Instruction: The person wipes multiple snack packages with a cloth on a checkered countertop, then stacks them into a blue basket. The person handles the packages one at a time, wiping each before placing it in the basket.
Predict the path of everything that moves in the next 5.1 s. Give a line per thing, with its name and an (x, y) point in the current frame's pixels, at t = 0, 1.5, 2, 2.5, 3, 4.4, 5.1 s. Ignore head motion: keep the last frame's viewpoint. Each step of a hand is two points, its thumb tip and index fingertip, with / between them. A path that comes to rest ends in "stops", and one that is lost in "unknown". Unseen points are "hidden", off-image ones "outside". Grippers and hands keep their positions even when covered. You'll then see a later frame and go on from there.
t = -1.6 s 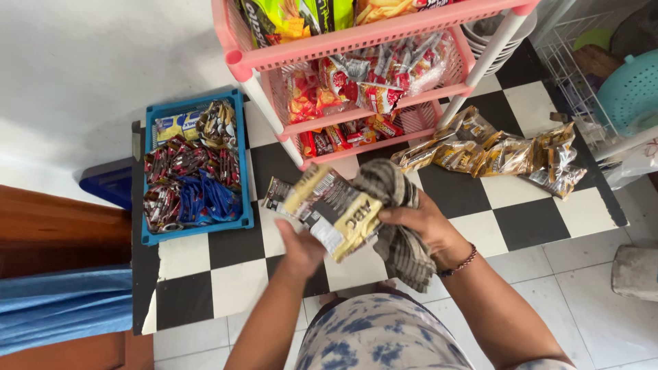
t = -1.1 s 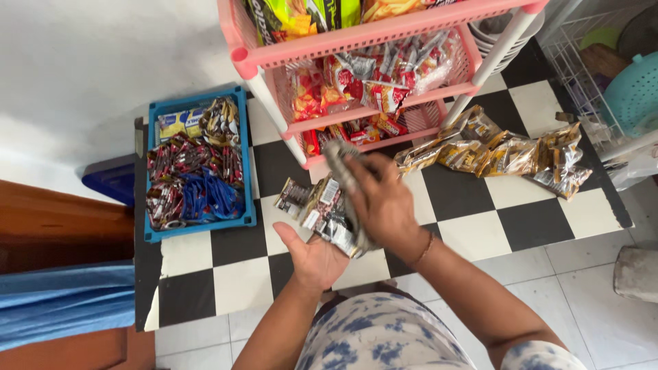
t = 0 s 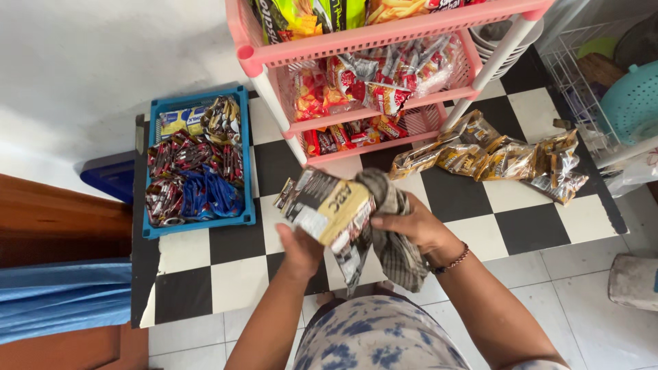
black and gold ABC coffee sachet strip: (327, 211) (320, 208) (324, 192) (319, 204) (324, 210) (373, 165) (375, 177)
grey striped cloth: (395, 231) (387, 240) (331, 243) (359, 210) (407, 202) (442, 238) (442, 238)
left hand: (274, 225)/(324, 187) (252, 189)/(309, 163) (308, 196)/(338, 175) (276, 195)/(311, 165) (273, 192)/(305, 163) (358, 186)/(375, 172) (362, 189)/(363, 150)
right hand: (375, 219)/(363, 196) (369, 223)/(361, 204) (338, 249)/(328, 213) (356, 209)/(365, 180) (402, 204)/(415, 175) (411, 63)/(384, 47) (405, 200)/(423, 134)

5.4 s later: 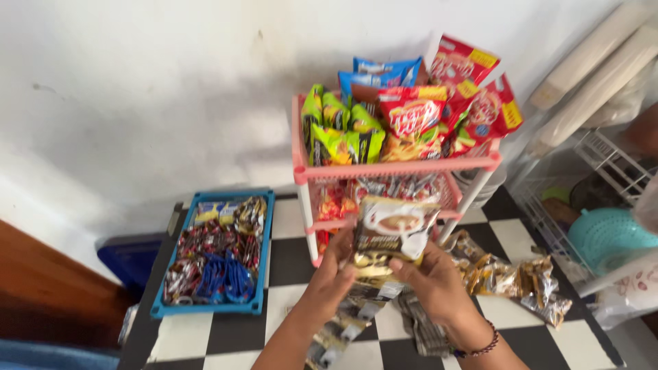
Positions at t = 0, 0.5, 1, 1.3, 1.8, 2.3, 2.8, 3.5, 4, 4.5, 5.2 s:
black and gold ABC coffee sachet strip: (382, 252) (397, 198) (365, 261) (374, 268) (369, 267) (374, 243) (360, 282) (374, 274) (377, 267) (359, 285) (371, 276)
left hand: (357, 275)/(353, 230) (350, 308)/(366, 285) (312, 237)/(356, 225) (357, 269)/(367, 241) (361, 281)/(349, 236) (348, 285)/(355, 241) (315, 266)/(352, 259) (369, 306)/(343, 224) (351, 302)/(366, 273) (309, 263)/(354, 269) (355, 302)/(360, 255)
right hand: (394, 266)/(389, 248) (427, 156)/(420, 132) (381, 233)/(374, 207) (395, 240)/(374, 226) (381, 280)/(386, 238) (392, 257)/(396, 213) (377, 291)/(367, 267) (394, 268)/(388, 224) (407, 226)/(421, 198) (396, 285)/(378, 269) (401, 276)/(407, 232)

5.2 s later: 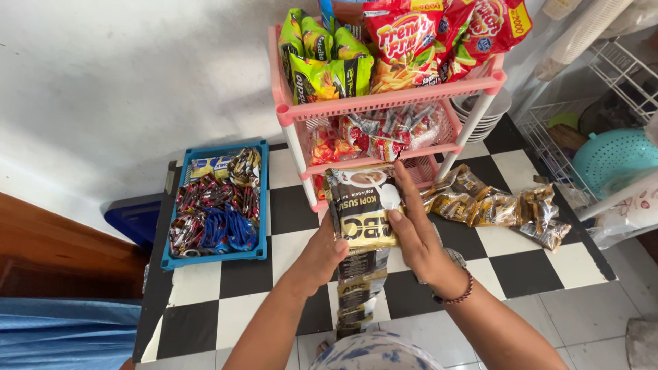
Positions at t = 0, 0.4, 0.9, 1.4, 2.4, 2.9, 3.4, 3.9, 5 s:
black and gold ABC coffee sachet strip: (364, 218) (360, 220) (369, 223) (385, 205) (371, 228) (377, 200) (363, 234) (376, 233) (319, 229)
left hand: (347, 246)/(353, 198) (341, 239)/(343, 202) (364, 250)/(347, 198) (369, 273)/(372, 236) (351, 271)/(341, 201) (326, 269)/(361, 243) (302, 225)/(360, 231) (349, 266)/(348, 213) (251, 221)/(302, 213)
right hand: (394, 216)/(399, 169) (376, 248)/(376, 192) (381, 251)/(384, 177) (394, 205)/(418, 157) (396, 258)/(392, 178) (387, 213)/(421, 143) (389, 249)/(389, 219) (447, 236)/(450, 160) (325, 252)/(356, 179)

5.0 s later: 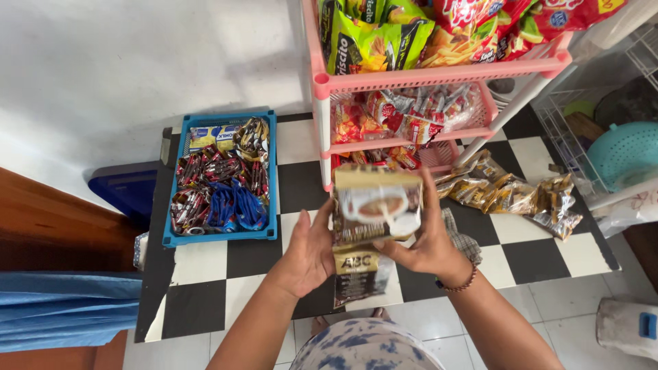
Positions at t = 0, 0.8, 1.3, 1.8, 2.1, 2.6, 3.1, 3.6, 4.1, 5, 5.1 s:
black and gold ABC coffee sachet strip: (374, 218) (343, 228) (346, 203) (332, 216) (332, 223) (288, 191) (269, 142) (192, 117) (190, 135) (189, 139) (193, 140)
left hand: (301, 208)/(347, 198) (312, 226)/(287, 163) (275, 216)/(317, 176) (309, 227)/(324, 208) (326, 225)/(300, 210) (274, 193)/(253, 182) (209, 145)/(194, 128) (220, 164)/(216, 149) (175, 154)/(170, 146) (181, 163)/(172, 154) (185, 166)/(180, 157)
right hand: (379, 243)/(422, 165) (359, 272)/(353, 194) (356, 248)/(395, 178) (349, 242)/(362, 184) (346, 232)/(344, 201) (288, 200)/(294, 175) (266, 139)/(275, 142) (203, 135)/(194, 99) (199, 151)/(190, 117) (177, 136)/(189, 124) (174, 132)/(191, 125)

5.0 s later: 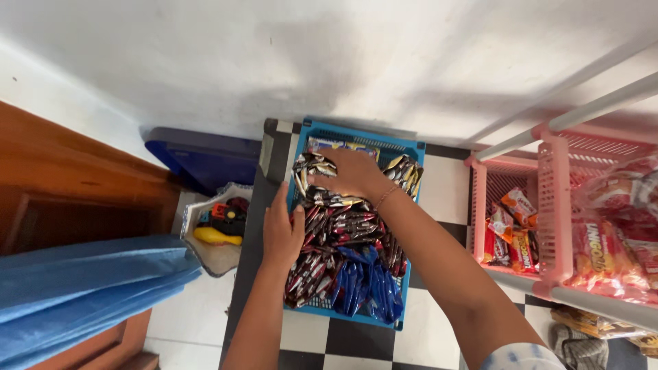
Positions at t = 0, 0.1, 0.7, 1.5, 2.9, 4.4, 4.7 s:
black and gold ABC coffee sachet strip: (321, 180) (325, 182) (327, 192) (333, 183) hidden hidden hidden
grey striped cloth: (576, 349) (576, 349) (576, 349) (576, 349) (576, 349) outside outside
yellow and brown sachet strip: (611, 329) (611, 329) (611, 329) (611, 329) (611, 329) outside (578, 361)
left hand: (299, 206)/(286, 183) (302, 210)/(294, 188) (303, 212)/(292, 190) (316, 181)/(303, 153) outside outside outside/(604, 368)
right hand: (310, 179)/(318, 148) (307, 171)/(319, 148) (310, 166)/(318, 166) (339, 141)/(333, 128) outside outside outside

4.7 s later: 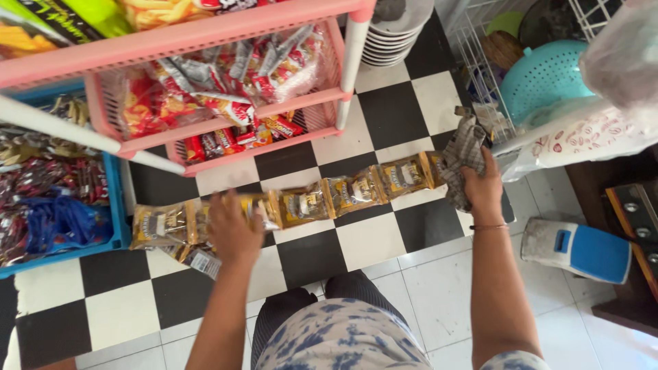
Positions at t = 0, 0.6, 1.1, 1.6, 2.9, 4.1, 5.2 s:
grey striped cloth: (465, 159) (419, 165) (391, 185) (439, 161) (370, 190) (376, 186) (326, 193)
yellow and brown sachet strip: (303, 203) (309, 210) (311, 215) (311, 215) (311, 215) (311, 215) (303, 210)
left hand: (262, 213)/(232, 187) (320, 232)/(322, 210) (366, 239)/(364, 211) (368, 239)/(368, 210) (364, 235)/(363, 210) (360, 236)/(359, 212) (331, 244)/(329, 217)
right hand: (464, 168)/(482, 148) (429, 185)/(421, 167) (410, 202)/(409, 188) (439, 184)/(432, 166) (388, 215)/(376, 194) (392, 204)/(385, 186) (348, 202)/(340, 184)

